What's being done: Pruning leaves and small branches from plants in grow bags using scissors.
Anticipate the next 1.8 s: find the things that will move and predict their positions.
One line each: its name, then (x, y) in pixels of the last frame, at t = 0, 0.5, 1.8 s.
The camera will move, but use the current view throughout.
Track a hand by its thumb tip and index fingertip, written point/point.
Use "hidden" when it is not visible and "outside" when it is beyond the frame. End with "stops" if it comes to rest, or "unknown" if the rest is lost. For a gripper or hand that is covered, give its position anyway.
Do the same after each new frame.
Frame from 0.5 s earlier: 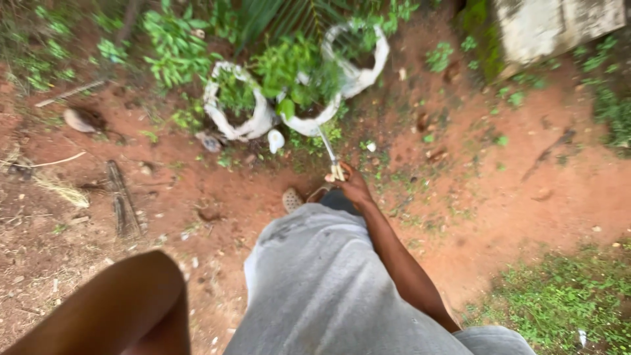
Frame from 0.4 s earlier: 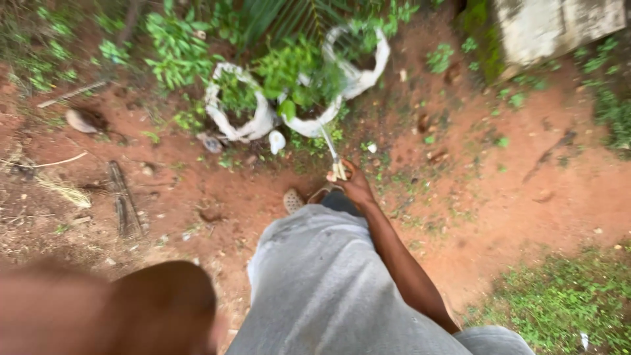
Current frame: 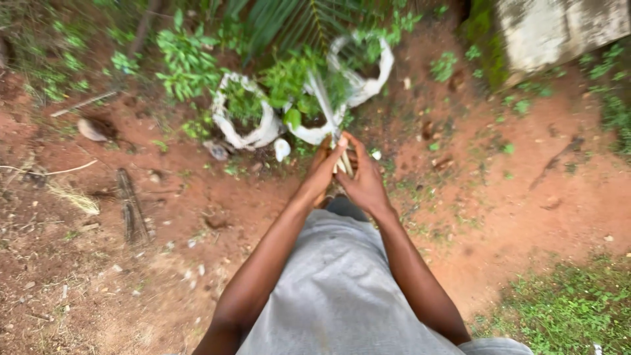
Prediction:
metal scissors with cream handles: (333, 130) (321, 142) (401, 129)
left hand: (342, 143)/(334, 127) (333, 151)/(336, 148) (414, 135)/(410, 126)
right hand: (336, 172)/(348, 132) (327, 180)/(334, 142) (410, 165)/(408, 128)

